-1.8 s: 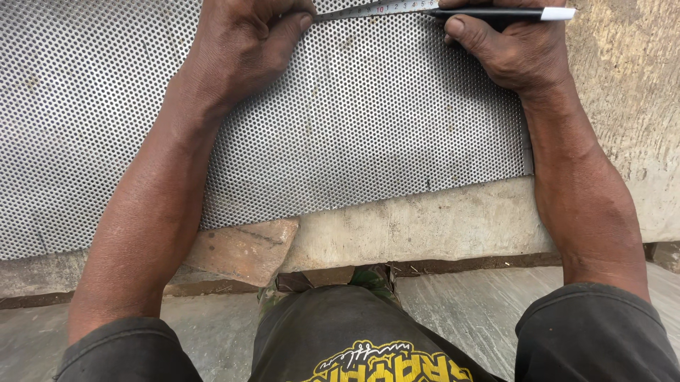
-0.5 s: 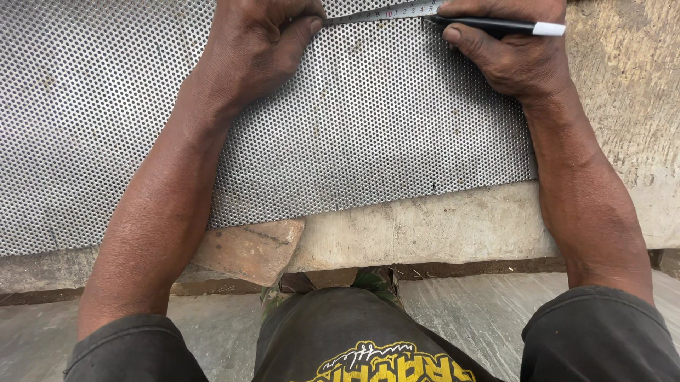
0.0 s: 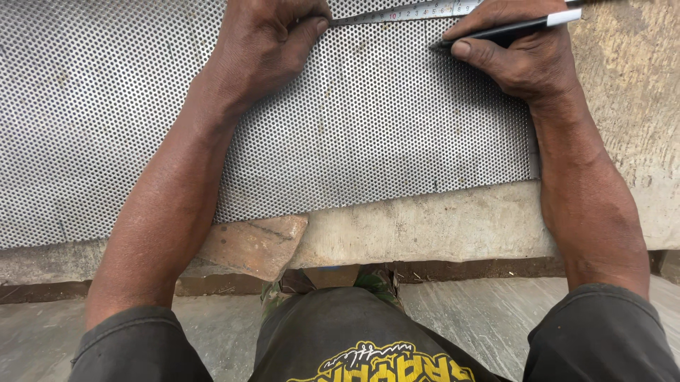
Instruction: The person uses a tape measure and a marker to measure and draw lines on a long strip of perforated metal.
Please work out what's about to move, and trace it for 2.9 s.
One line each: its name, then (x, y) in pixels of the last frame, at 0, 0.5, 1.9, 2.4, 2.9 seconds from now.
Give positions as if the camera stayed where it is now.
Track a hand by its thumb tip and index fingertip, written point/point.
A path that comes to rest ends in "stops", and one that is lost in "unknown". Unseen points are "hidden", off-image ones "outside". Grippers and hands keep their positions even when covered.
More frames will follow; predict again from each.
steel tape measure: (402, 13) outside hidden hidden outside
black marker with white end: (508, 30) outside hidden hidden (184, 381)
long perforated metal strip: (276, 122) (276, 122) outside (8, 117) (275, 161)
left hand: (324, 29)/(327, 41) (416, 41)/(417, 55) outside outside/(40, 258) outside
right hand: (450, 45)/(449, 36) outside unknown

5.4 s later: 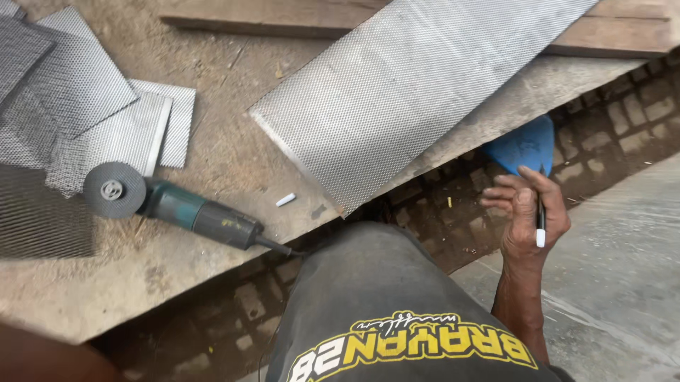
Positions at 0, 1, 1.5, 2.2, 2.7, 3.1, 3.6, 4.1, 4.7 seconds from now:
black marker with white end: (541, 212) (461, 196) (445, 178) (449, 168) (439, 171) (449, 162) (448, 161) (446, 159) (421, 65)
small perforated metal rectangle with a solid edge: (40, 212) (382, 132) (382, 120) (385, 117) (382, 121) (386, 114) (383, 115) (375, 115) (359, 110)
left hand: (113, 175)/(81, 148) (347, 67)/(331, 46) (348, 78)/(341, 37) (350, 73)/(343, 45) (352, 80)/(348, 50) (353, 81)/(352, 52) (397, 141)/(361, 76) (405, 151)/(356, 83) (400, 150)/(346, 84)
right hand: (524, 196)/(520, 176) (437, 180)/(435, 184) (424, 164)/(423, 169) (428, 154)/(428, 161) (421, 159)/(422, 163) (420, 153)/(436, 149) (421, 153)/(435, 146) (417, 151)/(431, 147) (404, 56)/(397, 46)

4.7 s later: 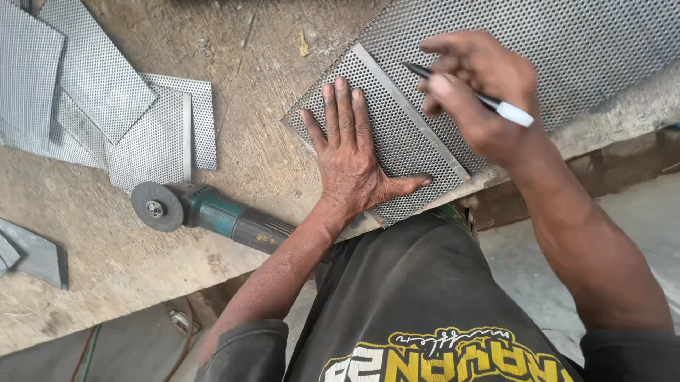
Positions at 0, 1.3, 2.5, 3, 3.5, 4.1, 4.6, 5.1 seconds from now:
black marker with white end: (470, 93) (481, 171) (402, 78) (466, 135) (480, 145) (452, 114) (515, 204) (522, 235)
small perforated metal rectangle with a solid edge: (377, 136) (376, 141) (362, 139) (373, 140) (375, 137) (376, 140) (375, 145) (409, 176)
left hand: (434, 187)/(356, 100) (436, 187)/(358, 102) (431, 188)/(349, 101) (435, 186)/(357, 101) (437, 184)/(358, 101) (437, 184)/(358, 102) (434, 189)/(357, 107) (410, 178)/(340, 142)
right hand: (441, 78)/(430, 57) (447, 165)/(449, 161) (366, 81)/(370, 69) (429, 140)/(434, 134) (445, 147)/(445, 143) (420, 115)/(419, 111) (486, 211)/(484, 206) (488, 235)/(493, 219)

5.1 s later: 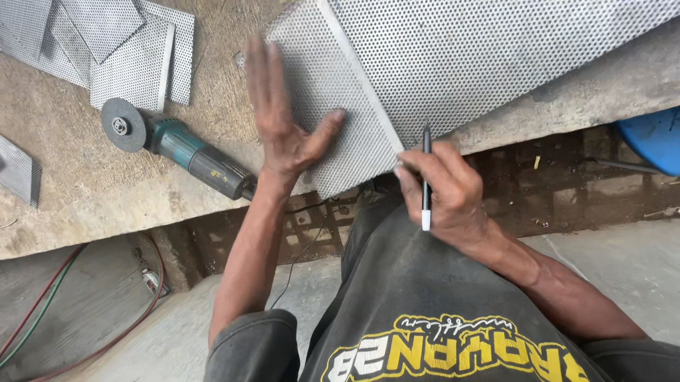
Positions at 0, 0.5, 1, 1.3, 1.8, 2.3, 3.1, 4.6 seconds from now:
black marker with white end: (426, 178) (410, 176) (538, 134) (604, 84) (608, 70) (612, 75) (626, 71) outside
small perforated metal rectangle with a solid edge: (331, 104) (291, 100) (380, 35) outside outside outside outside outside
left hand: (340, 115)/(270, 56) (272, 99)/(202, 73) (351, 45)/outside outside outside outside outside outside
right hand: (397, 174)/(403, 160) (379, 166)/(382, 159) (492, 115)/(504, 109) (554, 67)/(571, 62) (564, 58)/(580, 47) (569, 57)/(589, 47) (580, 52)/(605, 43) outside

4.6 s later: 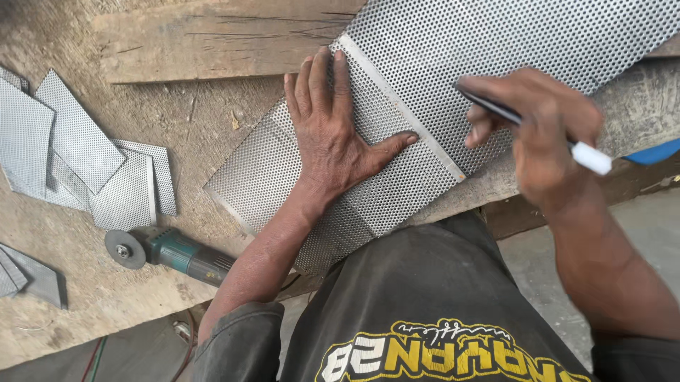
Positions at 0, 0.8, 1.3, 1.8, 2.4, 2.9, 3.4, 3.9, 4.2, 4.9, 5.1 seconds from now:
black marker with white end: (531, 125) (427, 59) (380, 58) (385, 68) (477, 158) (505, 204) (404, 70) (364, 65) (365, 68) (401, 91) (476, 139)
small perforated metal rectangle with a solid edge: (367, 138) (362, 131) (348, 141) (350, 141) (366, 141) (367, 144) (348, 146) (342, 154) (343, 155) (346, 159) (346, 163)
left hand: (415, 145)/(339, 63) (411, 141)/(333, 66) (406, 145)/(325, 68) (409, 147)/(329, 71) (416, 145)/(336, 70) (412, 145)/(339, 68) (407, 154)/(327, 76) (400, 155)/(320, 77) (401, 157)/(321, 78) (402, 162)/(323, 81) (399, 167)/(326, 81)
right hand: (514, 111)/(470, 93) (388, 66)/(391, 56) (352, 67)/(353, 49) (360, 74)/(355, 61) (446, 162)/(438, 148) (477, 200)/(470, 186) (381, 78)/(374, 61) (342, 75)/(335, 55) (343, 76)/(336, 58) (379, 98)/(370, 91) (446, 137)/(435, 124)

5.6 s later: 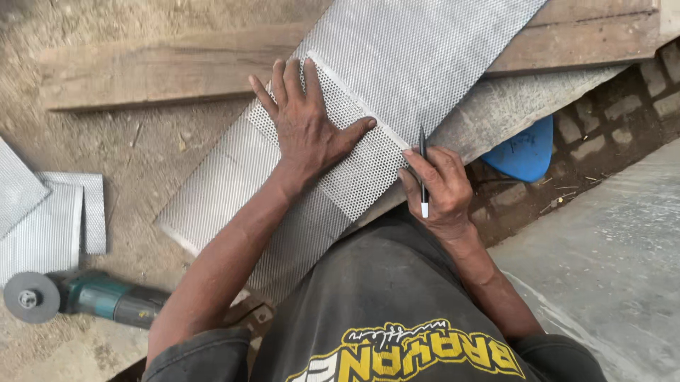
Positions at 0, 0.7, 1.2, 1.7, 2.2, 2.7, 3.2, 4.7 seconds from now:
black marker with white end: (423, 172) (506, 70) (504, 64) (500, 71) (490, 75) (481, 86) (472, 129) (395, 209)
small perforated metal rectangle with a solid edge: (335, 136) (409, 50) (400, 43) (399, 43) (383, 36) (368, 61) (376, 64) (301, 160)
left hand: (377, 130)/(313, 72) (433, 54)/outside (429, 48)/outside (428, 37)/outside (416, 38)/outside (395, 31)/outside (404, 43)/outside (294, 208)/(248, 181)
right hand: (403, 179)/(410, 160) (471, 85)/(492, 60) (466, 81)/(489, 55) (460, 91)/(485, 60) (451, 102)/(479, 68) (444, 108)/(471, 77) (433, 134)/(470, 114) (367, 222)/(377, 201)

